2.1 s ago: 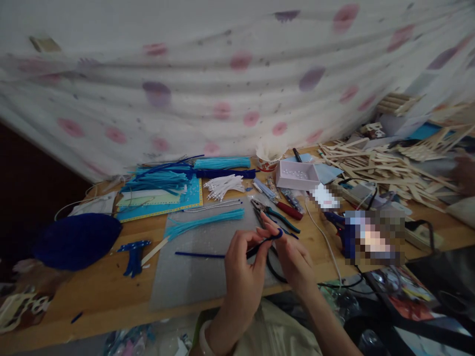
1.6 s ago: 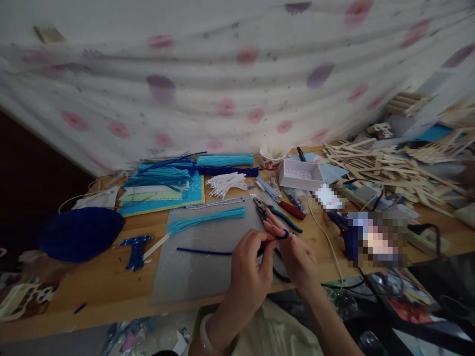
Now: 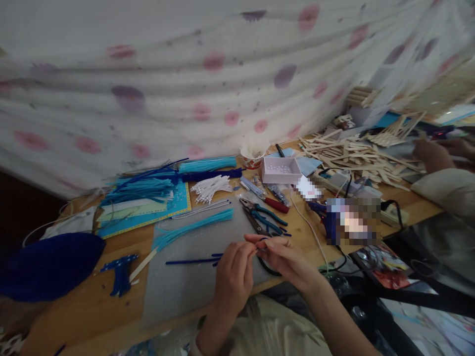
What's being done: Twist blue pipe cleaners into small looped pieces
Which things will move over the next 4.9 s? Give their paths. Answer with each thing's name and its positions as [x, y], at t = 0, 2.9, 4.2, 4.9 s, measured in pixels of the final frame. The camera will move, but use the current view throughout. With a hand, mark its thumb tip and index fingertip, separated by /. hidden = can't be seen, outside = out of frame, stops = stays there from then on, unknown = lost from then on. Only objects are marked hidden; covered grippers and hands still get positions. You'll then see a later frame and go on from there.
dark blue pipe cleaner: [256, 245] [246, 239] [238, 336] [233, 241]
left hand: [251, 252]/[260, 251] [241, 242]/[247, 243] [264, 327]/[260, 320] [239, 242]/[242, 249]
right hand: [267, 243]/[261, 246] [356, 233]/[363, 223] [262, 347]/[277, 340] [242, 235]/[251, 246]

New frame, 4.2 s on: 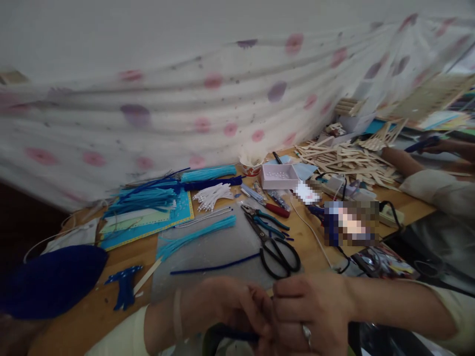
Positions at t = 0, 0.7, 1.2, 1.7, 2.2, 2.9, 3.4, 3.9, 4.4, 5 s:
dark blue pipe cleaner: [249, 336] [238, 245] [259, 293] [237, 283] [233, 278] [234, 269] [234, 263] [261, 250] [252, 266] [249, 257]
left hand: [274, 326]/[269, 321] [244, 245]/[248, 253] [267, 293]/[267, 296] [244, 272]/[241, 278] [238, 268]/[236, 273] [236, 260]/[235, 264] [237, 254]/[237, 256] [256, 254]/[263, 257] [260, 269]/[259, 280] [236, 266]/[247, 261]
right hand: [273, 344]/[287, 339] [247, 239]/[256, 249] [299, 281]/[285, 262] [356, 239]/[359, 224] [349, 236]/[357, 221] [344, 233]/[352, 219] [345, 231]/[353, 221] [268, 249]/[275, 272] [256, 261]/[267, 277] [257, 244]/[272, 262]

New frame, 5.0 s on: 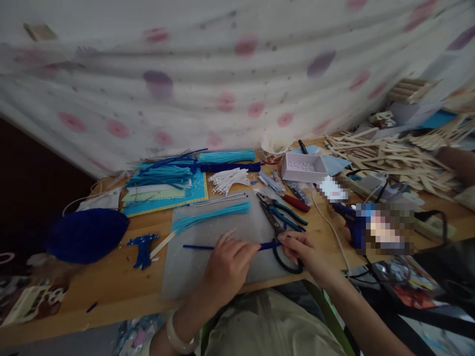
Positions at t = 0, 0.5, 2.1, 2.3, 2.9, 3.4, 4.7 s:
dark blue pipe cleaner: [266, 246] [268, 246] [256, 240] [257, 241] [258, 247] [257, 258] [251, 245]
right hand: [276, 235]/[290, 255] [275, 238]/[287, 254] [262, 232]/[268, 247] [262, 234]/[267, 248] [262, 240]/[264, 259] [276, 251]/[271, 258] [264, 231]/[266, 250]

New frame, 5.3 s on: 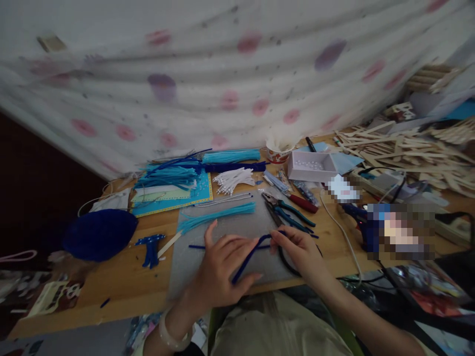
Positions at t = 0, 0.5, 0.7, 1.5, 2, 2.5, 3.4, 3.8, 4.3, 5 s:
dark blue pipe cleaner: [258, 243] [258, 244] [258, 246] [260, 268] [260, 265] [260, 278] [254, 250] [253, 253] [264, 296] [258, 267]
left hand: [258, 273]/[260, 241] [260, 250]/[257, 244] [255, 252]/[260, 248] [262, 259]/[254, 280] [254, 263]/[257, 267] [259, 269]/[252, 298] [244, 263]/[256, 253] [250, 259]/[254, 255] [254, 291]/[251, 304] [250, 267]/[250, 284]
right hand: [270, 231]/[272, 248] [266, 235]/[269, 254] [269, 235]/[272, 255] [285, 267]/[277, 274] [265, 254]/[267, 272] [282, 275]/[270, 280] [263, 242]/[266, 256] [260, 247]/[263, 262] [284, 293]/[270, 295] [267, 262]/[266, 269]

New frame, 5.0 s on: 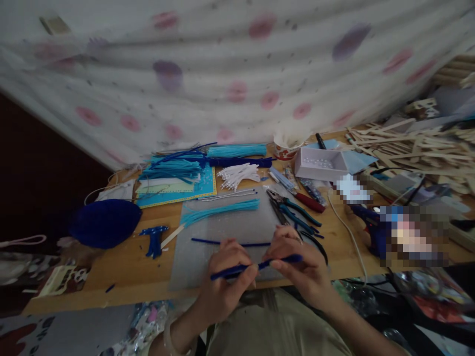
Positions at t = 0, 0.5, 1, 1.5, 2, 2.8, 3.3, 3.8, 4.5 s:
dark blue pipe cleaner: [262, 265] [261, 258] [265, 269] [261, 267] [262, 262] [264, 287] [258, 255] [277, 296] [259, 264]
left hand: [254, 264]/[253, 281] [253, 263]/[257, 266] [256, 267]/[255, 283] [245, 272]/[255, 274] [248, 264]/[244, 272] [250, 289]/[241, 305] [238, 264]/[248, 267] unknown
right hand: [272, 261]/[271, 267] [274, 249]/[275, 270] [279, 271]/[277, 276] [274, 258]/[284, 287] [287, 262]/[281, 263] [307, 274]/[289, 269] [276, 247]/[272, 245] [311, 295]/[298, 288] [289, 259]/[275, 258]

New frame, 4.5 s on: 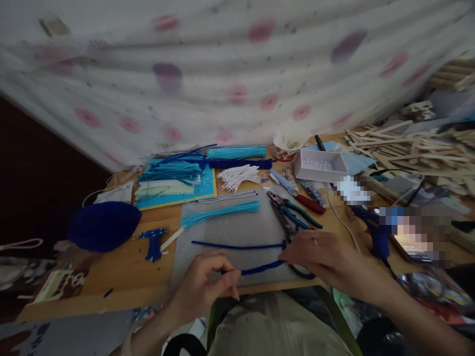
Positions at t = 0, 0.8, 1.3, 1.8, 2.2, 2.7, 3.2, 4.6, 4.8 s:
dark blue pipe cleaner: [261, 268] [257, 283] [256, 263] [256, 258] [273, 288] [263, 278] [274, 289] [285, 278] [272, 265]
left hand: [239, 273]/[234, 291] [239, 290]/[232, 280] [231, 253]/[220, 286] [234, 268]/[240, 259] [247, 288]/[244, 282] [245, 261]/[243, 295] [251, 279]/[247, 292] [245, 269]/[242, 273] [245, 254]/[239, 271]
right hand: [293, 263]/[278, 261] [283, 278]/[282, 278] [297, 264]/[280, 260] [280, 262]/[282, 264] [258, 286]/[261, 308] [265, 283]/[254, 283] [253, 289]/[264, 309] [259, 274]/[263, 290] [257, 267]/[262, 283]

